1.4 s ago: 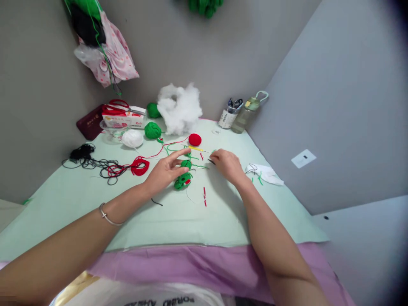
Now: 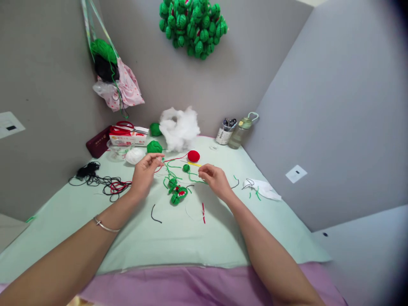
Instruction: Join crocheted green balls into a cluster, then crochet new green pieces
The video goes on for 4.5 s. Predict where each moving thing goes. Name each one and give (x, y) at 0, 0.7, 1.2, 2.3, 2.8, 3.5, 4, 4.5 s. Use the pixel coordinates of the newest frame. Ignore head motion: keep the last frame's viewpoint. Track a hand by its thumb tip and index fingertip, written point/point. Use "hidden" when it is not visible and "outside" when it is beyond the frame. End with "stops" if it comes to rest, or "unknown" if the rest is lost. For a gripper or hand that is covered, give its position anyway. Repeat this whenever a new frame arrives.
needle with white thread: (198, 173) (201, 168) (201, 166) (192, 174) (194, 173) (191, 172) (188, 171) (186, 173)
left hand: (163, 157)/(163, 156) (164, 141)/(165, 144) (168, 151)/(166, 153) (194, 165)/(195, 168) (190, 169)/(186, 174) (176, 150)/(178, 156) (184, 176)/(192, 165) (184, 178)/(192, 168)
right hand: (200, 173)/(199, 175) (202, 167)/(203, 169) (201, 169)/(202, 171) (194, 177)/(195, 180) (194, 176)/(197, 181) (191, 172)/(193, 175) (188, 173)/(190, 175) (189, 176)/(184, 177)

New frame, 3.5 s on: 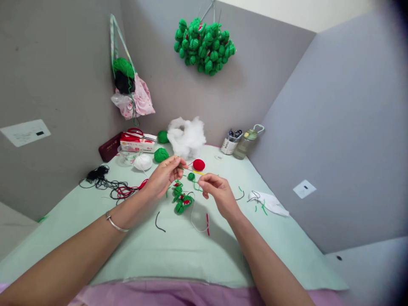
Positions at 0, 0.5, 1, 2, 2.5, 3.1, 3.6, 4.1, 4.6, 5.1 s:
needle with white thread: (198, 181) (195, 181) (192, 182) (192, 184) (192, 184) (193, 184) (194, 184) (191, 184) (190, 185) (199, 180)
left hand: (184, 159)/(186, 165) (190, 185)/(199, 174) (190, 187)/(198, 177) (189, 188)/(196, 180) (186, 189)/(196, 178) (183, 191)/(194, 181) (185, 193)/(197, 182) (193, 183)/(189, 184) (192, 183)/(188, 185) (186, 182)/(181, 185)
right hand: (198, 182)/(200, 185) (195, 182)/(197, 184) (195, 186)/(190, 186) (195, 186)/(189, 189) (193, 186)/(188, 188) (194, 186)/(190, 190) (193, 186)/(191, 190) (194, 186)/(190, 188) (193, 189)/(189, 189) (201, 181)/(198, 182)

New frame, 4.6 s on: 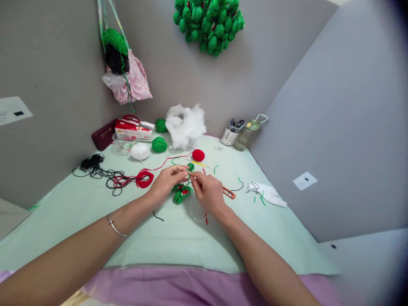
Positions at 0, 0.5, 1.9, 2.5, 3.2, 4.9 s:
green crocheted ball cluster: (181, 194) (181, 194) (192, 179) (198, 180) (200, 184) (193, 187)
needle with white thread: (189, 175) (199, 170) (198, 167) (197, 173) (196, 179) (194, 177)
left hand: (192, 172)/(188, 174) (186, 171)/(180, 174) (189, 171)/(190, 174) (191, 176)/(193, 176) (195, 179)/(196, 188) (196, 177)/(197, 182)
right hand: (193, 178)/(188, 179) (201, 171)/(198, 172) (201, 170)/(199, 169) (204, 170)/(204, 172) (207, 170)/(207, 173) (201, 174)/(202, 176)

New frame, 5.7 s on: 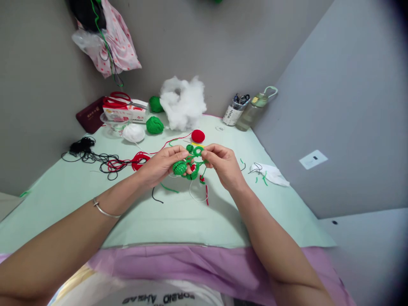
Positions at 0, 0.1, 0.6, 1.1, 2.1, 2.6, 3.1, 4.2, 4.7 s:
green crocheted ball cluster: (189, 166) (189, 166) (190, 165) (192, 165) (191, 163) (192, 167) (192, 167) (194, 151) (192, 149)
needle with white thread: (190, 154) (191, 155) (192, 157) (193, 159) (192, 157) (193, 161) (192, 163) (192, 160) (190, 159)
left hand: (191, 151)/(188, 160) (192, 151)/(187, 159) (193, 157)/(190, 160) (193, 159)/(190, 162) (190, 154)/(181, 156) (194, 164)/(192, 164) (194, 164)/(187, 165) (192, 160)/(186, 162) (190, 160)/(188, 163)
right hand: (201, 152)/(202, 156) (201, 153)/(202, 155) (200, 153)/(202, 157) (201, 152)/(203, 155) (201, 151)/(203, 155) (198, 154)/(200, 158) (199, 154)/(201, 157) (206, 148)/(208, 135) (199, 155)/(199, 154)

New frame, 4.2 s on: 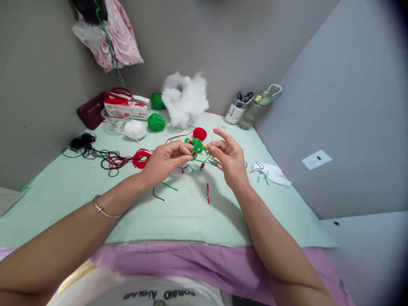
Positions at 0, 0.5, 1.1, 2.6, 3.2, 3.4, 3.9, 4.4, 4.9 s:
right hand: (209, 146)/(211, 133) (202, 153)/(201, 152) (202, 152)/(198, 152) (200, 153)/(197, 152) (200, 153)/(199, 152) (200, 152)/(200, 152) (200, 153)/(198, 153) (196, 154)/(195, 154) (201, 149)/(199, 151)

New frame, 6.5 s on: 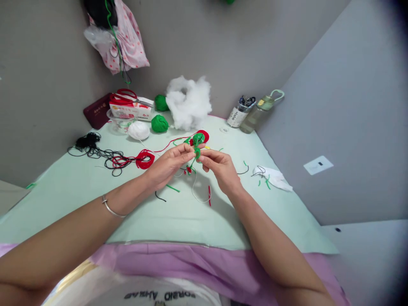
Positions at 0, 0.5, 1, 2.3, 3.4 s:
green crocheted ball cluster: (197, 145) (198, 147) (199, 149) (199, 155) (194, 167)
needle with white thread: (195, 150) (194, 149) (196, 154) (214, 142) (199, 159)
left hand: (197, 153)/(195, 158) (196, 153)/(194, 158) (198, 156)/(194, 160) (199, 159)/(194, 163) (196, 162)/(200, 153)
right hand: (197, 158)/(196, 157) (198, 156)/(196, 160) (198, 158)/(198, 160) (217, 146)/(217, 147) (199, 161)/(196, 162)

